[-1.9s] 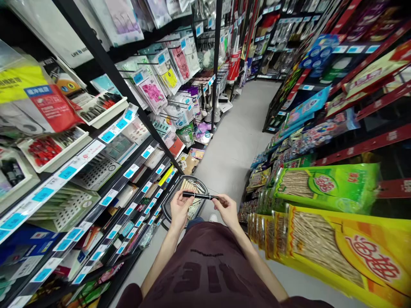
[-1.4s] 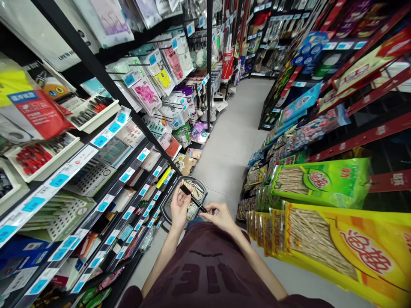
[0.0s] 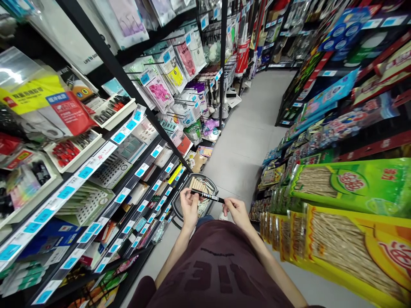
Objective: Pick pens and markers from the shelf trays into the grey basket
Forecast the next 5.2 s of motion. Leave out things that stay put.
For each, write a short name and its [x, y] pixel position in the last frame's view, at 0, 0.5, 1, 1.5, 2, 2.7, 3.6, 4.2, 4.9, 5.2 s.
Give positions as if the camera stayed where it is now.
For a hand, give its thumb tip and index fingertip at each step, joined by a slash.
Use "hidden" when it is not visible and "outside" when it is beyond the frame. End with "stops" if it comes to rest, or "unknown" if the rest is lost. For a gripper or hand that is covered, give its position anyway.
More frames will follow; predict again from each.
right hand: [224, 198]/[222, 208] [219, 201]/[219, 199] [222, 199]/[219, 203] [224, 197]/[221, 205] [223, 200]/[221, 197] [225, 199]/[223, 193] [223, 198]/[221, 200] [227, 196]/[228, 212] [222, 199]/[223, 208] [221, 199]/[223, 210]

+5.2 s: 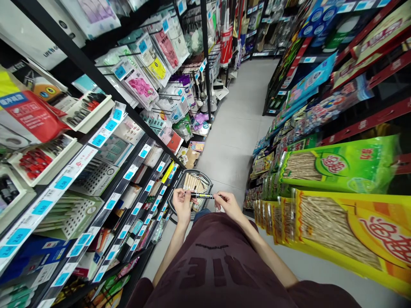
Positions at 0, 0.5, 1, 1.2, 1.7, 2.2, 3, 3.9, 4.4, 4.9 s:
black marker pen: [201, 196] [202, 196] [202, 197] [203, 197] [205, 196] [205, 196] [201, 193] [195, 187] [170, 175] [137, 188]
left hand: [189, 190]/[184, 194] [189, 191]/[184, 193] [188, 190]/[184, 193] [188, 190]/[184, 192] [191, 188]/[186, 192] [191, 189]/[186, 193] [191, 192]/[186, 187] [179, 191]/[179, 186] [168, 196]/[170, 186] [151, 201]/[155, 193]
right hand: [214, 195]/[217, 205] [215, 193]/[218, 209] [215, 193]/[223, 213] [215, 192]/[221, 214] [213, 195]/[218, 203] [214, 193]/[218, 208] [210, 197]/[208, 197] [209, 186]/[209, 182] [172, 155]/[175, 158] [121, 177]/[128, 176]

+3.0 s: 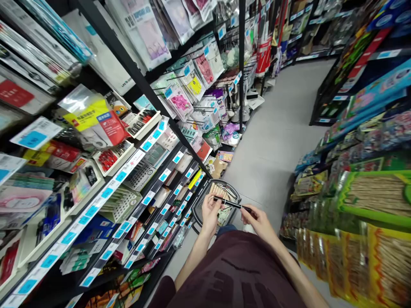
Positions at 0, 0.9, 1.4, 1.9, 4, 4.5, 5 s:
black marker pen: [231, 204] [227, 196] [203, 180] [175, 187] [126, 123] [129, 126] hidden
left hand: [222, 200]/[216, 195] [210, 197]/[210, 192] [200, 199]/[202, 190] [185, 201]/[189, 194] unknown
right hand: [241, 210]/[239, 209] [242, 198]/[242, 193] [208, 161]/[209, 165] [164, 176]/[168, 175] [126, 125]/[128, 123] [130, 127]/[129, 123] [131, 132]/[132, 131]

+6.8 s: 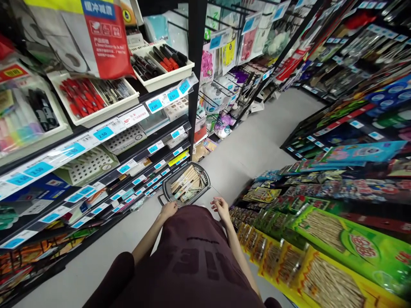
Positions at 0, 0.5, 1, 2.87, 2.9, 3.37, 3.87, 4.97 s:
small white bottle with teal cap: hidden hidden hidden [190, 196] [190, 196] [194, 199] [202, 204] [204, 214]
left hand: [177, 206]/[177, 207] [178, 214]/[176, 214] [183, 213]/[181, 214] [187, 195]/[190, 197] [188, 196]/[191, 197] [198, 209]/[200, 209] [200, 204]/[205, 195] [193, 220]/[202, 214]
right hand: [214, 200]/[214, 199] [210, 213]/[209, 213] [208, 226]/[208, 230] [200, 233]/[199, 228] [200, 232]/[199, 226] unknown

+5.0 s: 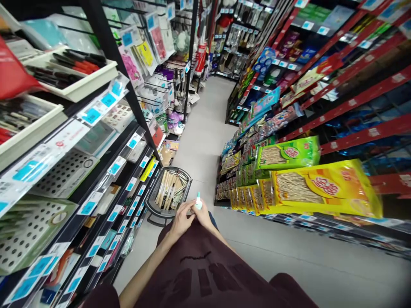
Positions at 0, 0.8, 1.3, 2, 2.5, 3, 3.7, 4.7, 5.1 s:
small white bottle with teal cap: [198, 202] [195, 201] [199, 200] [201, 203] [200, 204] [200, 204] [198, 204] [189, 205] [184, 209]
left hand: [192, 213]/[197, 202] [191, 211]/[197, 199] [192, 212]/[197, 198] [196, 212]/[200, 199] [197, 214]/[200, 200] [195, 213]/[199, 200] [195, 212]/[197, 199] [188, 211]/[190, 199] [183, 217]/[185, 203]
right hand: [192, 205]/[194, 203] [194, 203]/[195, 198] [192, 202]/[195, 200] [205, 193]/[198, 200] [202, 198]/[198, 203] [201, 198]/[198, 204] [200, 194]/[195, 201] [192, 201]/[189, 199] [186, 211]/[185, 203]

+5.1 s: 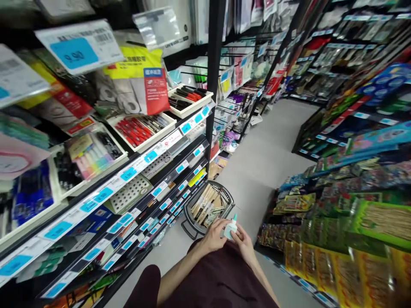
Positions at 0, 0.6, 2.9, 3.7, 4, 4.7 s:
left hand: [228, 235]/[234, 222] [233, 232]/[234, 224] [181, 140]/[176, 132] [211, 226]/[211, 222] [210, 233]/[210, 232] unknown
right hand: [232, 231]/[231, 222] [231, 233]/[232, 228] [259, 230]/[254, 219] [234, 232]/[231, 228] [241, 243]/[239, 240] [243, 237]/[243, 236]

